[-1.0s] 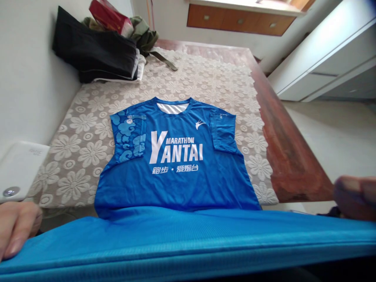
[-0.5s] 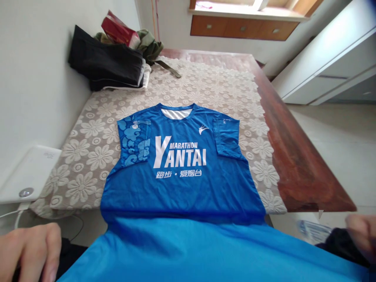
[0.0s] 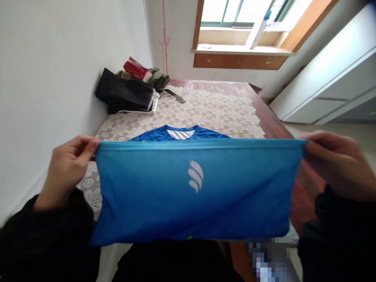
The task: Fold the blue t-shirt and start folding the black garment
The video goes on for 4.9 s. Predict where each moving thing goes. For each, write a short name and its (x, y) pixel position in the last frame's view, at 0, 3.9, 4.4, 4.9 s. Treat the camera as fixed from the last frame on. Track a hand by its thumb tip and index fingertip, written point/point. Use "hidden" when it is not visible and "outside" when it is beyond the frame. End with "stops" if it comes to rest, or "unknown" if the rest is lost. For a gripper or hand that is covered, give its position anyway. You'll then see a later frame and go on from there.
blue marathon t-shirt: (194, 186) (184, 159) (186, 146) (186, 146)
left hand: (105, 139)/(105, 141) (102, 173)/(100, 174) (133, 128)/(133, 128) (136, 131)/(135, 128)
right hand: (286, 138)/(282, 137) (272, 166)/(268, 165) (230, 131)/(229, 131) (228, 132)/(229, 132)

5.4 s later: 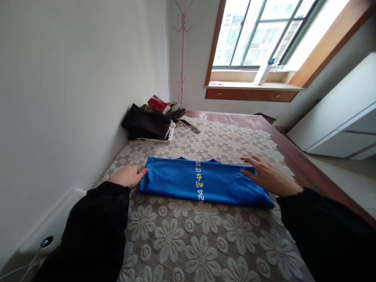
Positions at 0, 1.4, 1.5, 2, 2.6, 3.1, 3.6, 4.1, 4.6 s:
blue marathon t-shirt: (203, 182) (173, 190) (174, 190) (206, 194) (234, 182) (235, 179) (225, 179) (223, 182) (272, 171)
left hand: (148, 169)/(138, 180) (143, 190)/(135, 191) (142, 188)/(135, 188) (173, 171)/(169, 165) (261, 209)/(260, 197) (234, 215)/(238, 190) (233, 213)/(237, 191) (233, 213)/(235, 189) (232, 212)/(234, 193)
right hand: (240, 170)/(237, 160) (152, 166)/(144, 169) (151, 163)/(144, 166) (185, 144)/(182, 145) (253, 174)/(241, 171) (246, 175)/(245, 169) (249, 191)/(258, 191) (246, 187)/(249, 170) (293, 166)/(287, 156)

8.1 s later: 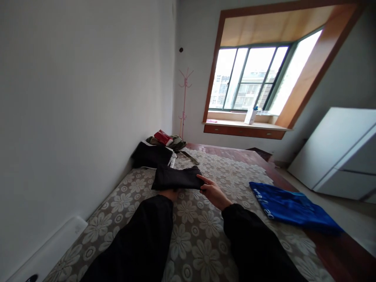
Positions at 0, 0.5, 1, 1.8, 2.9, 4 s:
black garment: (177, 178) (176, 179) (191, 169) (190, 179) (191, 186) (191, 186)
right hand: (200, 188)/(196, 177) (190, 194)/(190, 180) (192, 180)/(191, 164) (233, 182)/(234, 173) (230, 183)/(232, 178) (232, 181)/(231, 176)

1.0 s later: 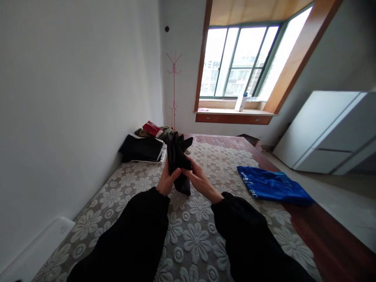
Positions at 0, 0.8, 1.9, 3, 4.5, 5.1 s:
black garment: (179, 159) (181, 169) (183, 176) stops
left hand: (179, 168)/(176, 155) (138, 158)/(142, 158) (146, 169)/(144, 164) (141, 167)/(142, 158) (134, 171)/(136, 169) (132, 168)/(136, 166)
right hand: (180, 170)/(179, 155) (222, 168)/(223, 160) (219, 170)/(221, 165) (222, 167)/(220, 163) (229, 171)/(227, 169) (232, 168)/(229, 166)

